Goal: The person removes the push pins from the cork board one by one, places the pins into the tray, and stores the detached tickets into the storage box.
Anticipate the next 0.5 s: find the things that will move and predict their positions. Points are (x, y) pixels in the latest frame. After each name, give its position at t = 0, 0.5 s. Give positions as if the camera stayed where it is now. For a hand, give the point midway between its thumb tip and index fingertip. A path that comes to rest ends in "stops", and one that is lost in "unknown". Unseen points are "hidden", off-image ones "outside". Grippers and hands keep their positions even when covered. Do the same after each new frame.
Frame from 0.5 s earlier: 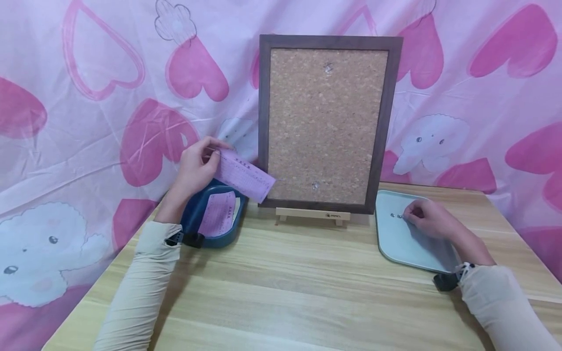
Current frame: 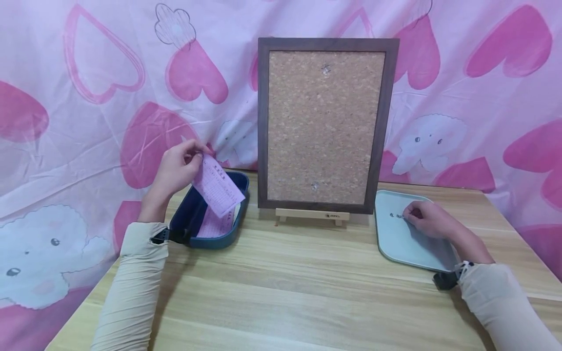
pink paper ticket: (217, 186) (212, 204)
left hand: (203, 153) (209, 174)

